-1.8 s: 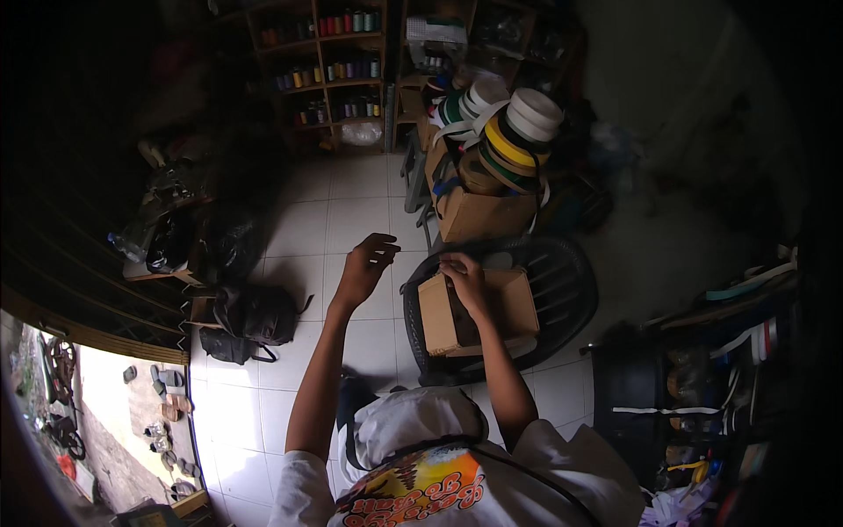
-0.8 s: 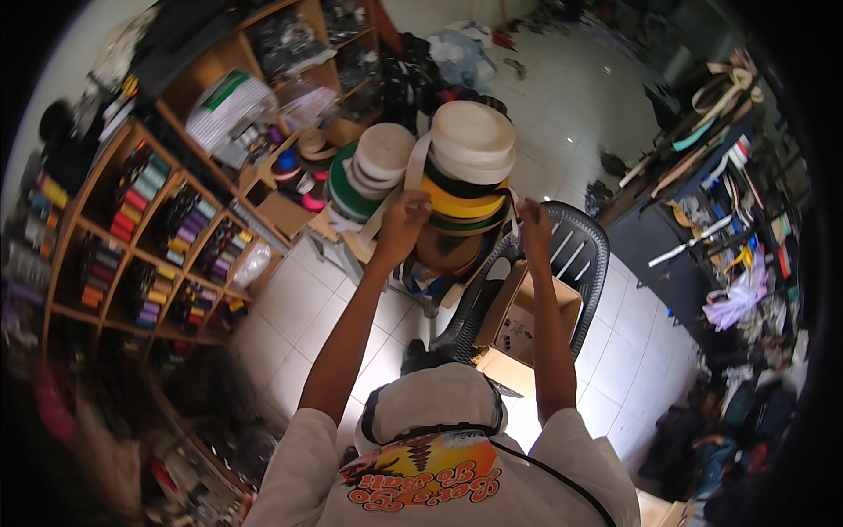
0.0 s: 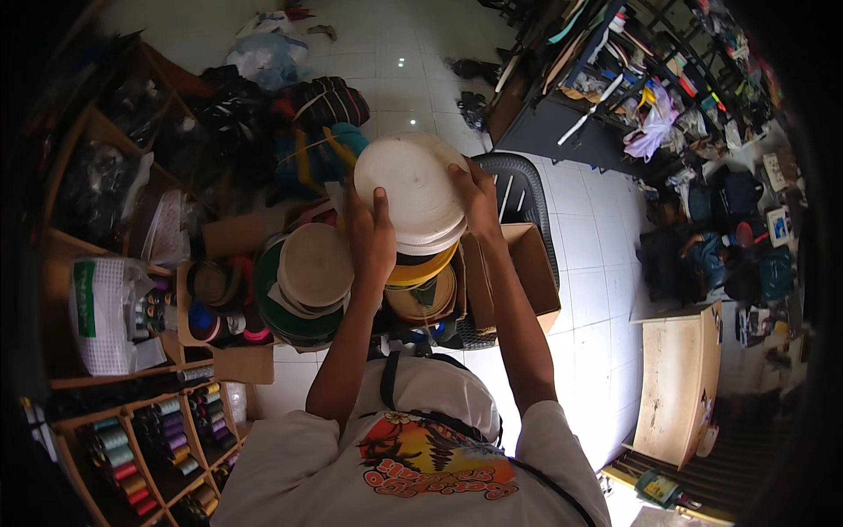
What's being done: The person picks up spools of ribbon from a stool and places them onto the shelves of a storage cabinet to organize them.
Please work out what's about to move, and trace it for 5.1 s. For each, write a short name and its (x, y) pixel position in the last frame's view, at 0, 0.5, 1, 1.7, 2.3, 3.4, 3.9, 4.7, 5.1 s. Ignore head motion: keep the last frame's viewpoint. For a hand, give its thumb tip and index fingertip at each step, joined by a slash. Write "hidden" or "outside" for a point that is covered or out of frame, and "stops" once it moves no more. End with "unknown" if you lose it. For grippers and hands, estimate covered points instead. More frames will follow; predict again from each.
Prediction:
white webbing roll: (410, 186) (467, 199) (624, 376) (693, 300) (706, 233) (661, 60) (642, 26) stops
dark brown webbing roll: hidden hidden hidden hidden (646, 34) (646, 34) (642, 31) (636, 28) (635, 20)
left hand: (378, 190)/(354, 180) (424, 196)/(395, 164) (617, 376)/(603, 341) (691, 291)/(678, 263) (704, 225)/(696, 208) (669, 76)/(658, 46) (651, 35)/(635, 13) (643, 43)/(628, 15) (643, 30)/(628, 13)
right hand: (454, 166)/(449, 156) (527, 203)/(519, 180) (651, 394)/(649, 368) (705, 309)/(702, 297) (720, 240)/(715, 234) (674, 72)/(669, 60) (657, 34)/(653, 27) stops

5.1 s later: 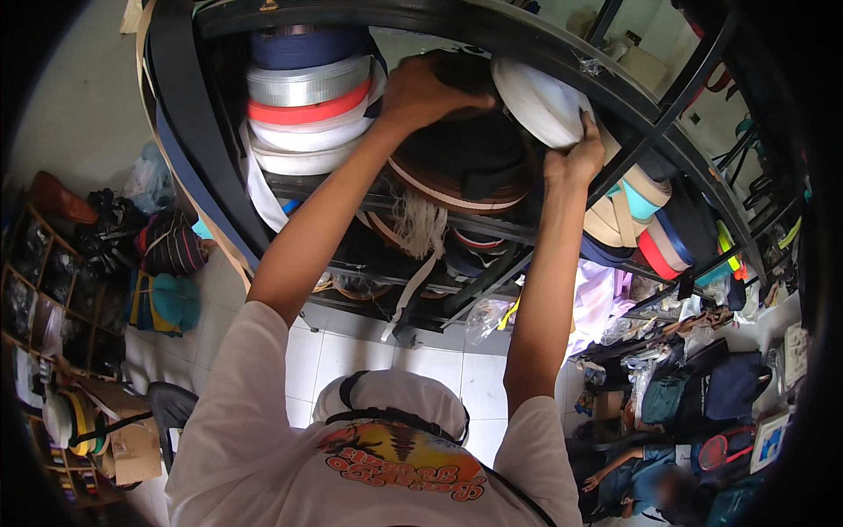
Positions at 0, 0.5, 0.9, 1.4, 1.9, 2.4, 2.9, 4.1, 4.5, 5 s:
white webbing roll: (541, 101) (476, 120) (479, 138) (474, 137) (486, 130) stops
dark brown webbing roll: (461, 79) (469, 66) (494, 95) (488, 90) (503, 100) stops
left hand: (491, 108)/(455, 62) (487, 89)/(449, 44) (516, 131)/(488, 76) (504, 126)/(478, 58) (395, 197)/(354, 144) outside/(195, 519) outside (53, 427)/(51, 415) unknown
right hand: (586, 110)/(579, 100) (536, 109)/(530, 104) (549, 107)/(527, 97) (544, 92)/(522, 91) (532, 219)/(533, 204) (212, 508)/(209, 502) (182, 518)/(181, 511) (59, 407)/(63, 391) unknown

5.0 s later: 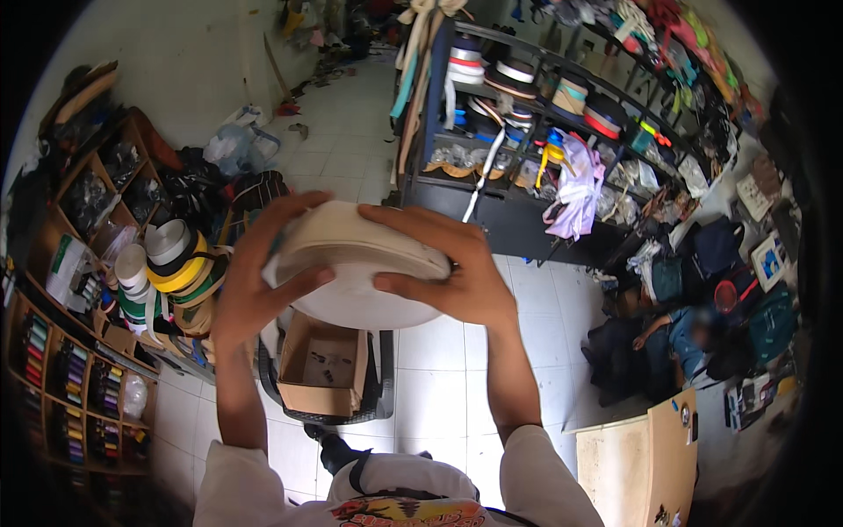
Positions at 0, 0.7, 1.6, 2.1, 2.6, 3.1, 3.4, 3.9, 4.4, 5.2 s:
white webbing roll with loose end: (358, 266) (574, 213) (614, 148) (616, 133) (624, 120) (630, 125) (636, 128) (628, 128) (628, 128) (621, 111)
left hand: (325, 278)/(310, 200) (514, 207)/(510, 212) (600, 136)/(593, 133) (609, 130)/(595, 122) (625, 127)/(608, 118) (635, 134)/(618, 124) (619, 118)/(611, 103) (613, 111)/(604, 95) (614, 114)/(600, 92) (606, 111)/(592, 91)
right hand: (386, 282)/(373, 205) (604, 220)/(622, 207) (624, 158)/(625, 158) (622, 140)/(629, 148) (626, 134)/(635, 136) (637, 144)/(638, 144) (649, 142)/(645, 139) (640, 138)/(638, 137) (640, 139)/(637, 137) (632, 116)/(630, 116)

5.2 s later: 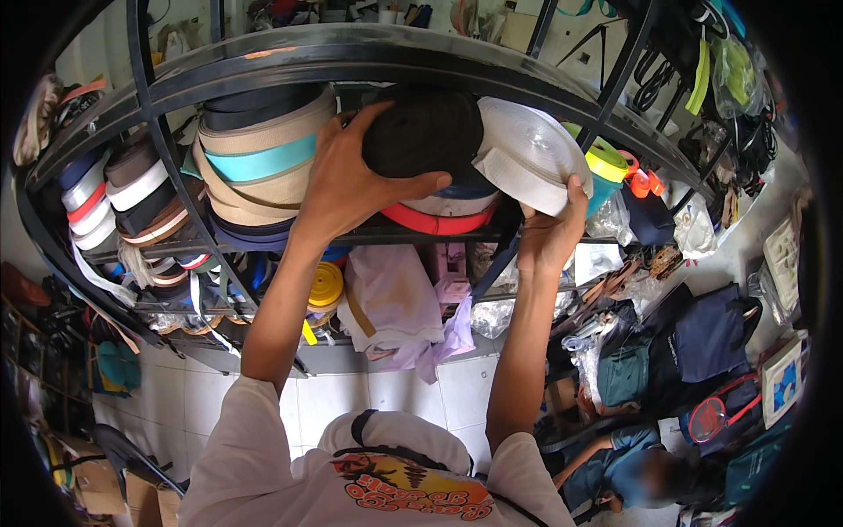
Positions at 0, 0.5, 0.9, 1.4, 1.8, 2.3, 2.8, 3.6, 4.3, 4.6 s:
white webbing roll with loose end: (531, 154) (509, 129) (498, 125) (486, 123) (459, 120) stops
black webbing roll: (421, 134) (399, 129) (395, 122) (390, 171) (364, 181) (322, 113) (327, 101) (269, 98) (271, 94) (276, 88)
left hand: (439, 188)/(386, 108) (417, 169)/(365, 107) (417, 162)/(357, 104) (406, 232)/(341, 144) (366, 217)/(302, 126) (269, 115)/(263, 94) (275, 113)/(268, 99) (279, 118)/(235, 99) (228, 111)/(230, 99) (215, 97)/(223, 99)
right hand: (576, 176)/(571, 161) (528, 134)/(554, 132) (509, 131)/(538, 126) (518, 144)/(547, 133) (433, 192)/(426, 166) (367, 124)/(371, 114) (374, 104)/(388, 98) (285, 97)/(341, 58) (337, 85)/(334, 77) (333, 72)/(333, 66)

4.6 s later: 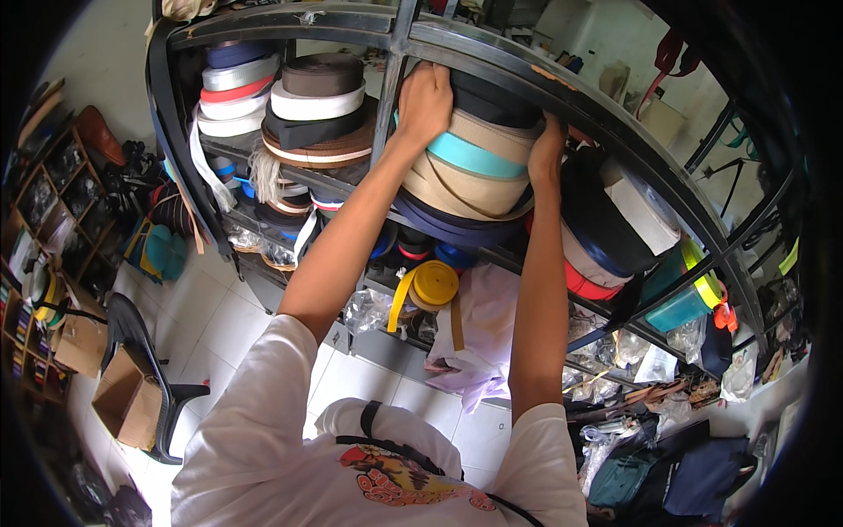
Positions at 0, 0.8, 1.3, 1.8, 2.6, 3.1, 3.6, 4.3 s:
black webbing roll: (494, 92) (473, 93) stops
left hand: (435, 67)/(434, 73) (433, 132)/(415, 110) (104, 360)/(100, 345) (97, 496)/(90, 485) unknown
right hand: (544, 106)/(537, 98) (507, 172)/(516, 163) (118, 351)/(114, 346) (103, 479)/(103, 476) (58, 427)/(60, 427) (54, 402)/(57, 399) (52, 339)/(57, 333) (46, 290)/(55, 288)

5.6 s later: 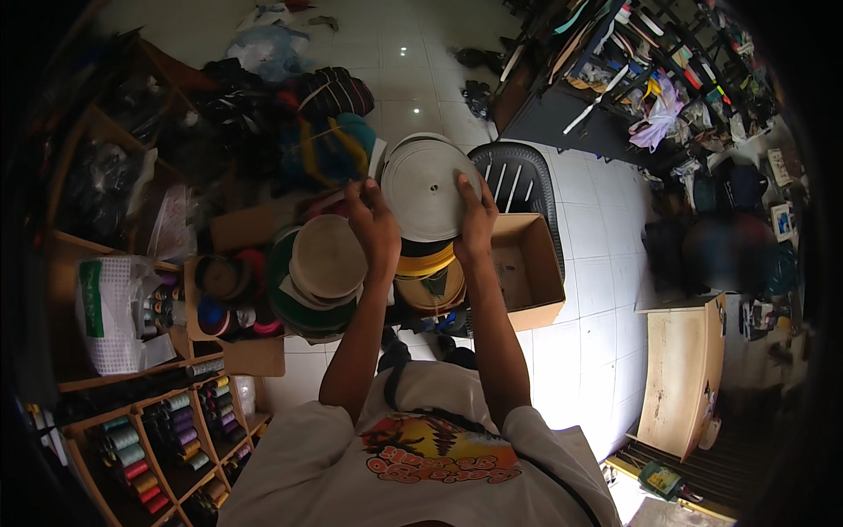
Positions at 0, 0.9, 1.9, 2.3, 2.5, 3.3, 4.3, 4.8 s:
grey webbing roll: (431, 188) (653, 375) (704, 284) (714, 239) (720, 222) (688, 131) (673, 52) (664, 42)
left hand: (372, 180)/(369, 178) (646, 326)/(637, 326) (699, 262)/(696, 263) (708, 220)/(706, 218) (714, 202)/(708, 198) (674, 108)/(661, 104) (668, 38)/(663, 34) (658, 33)/(650, 25)
right hand: (462, 177)/(463, 167) (654, 370)/(661, 349) (706, 281)/(700, 273) (711, 248)/(700, 242) (715, 229)/(706, 224) (685, 138)/(676, 135) (673, 56)/(664, 50) (674, 41)/(670, 34)

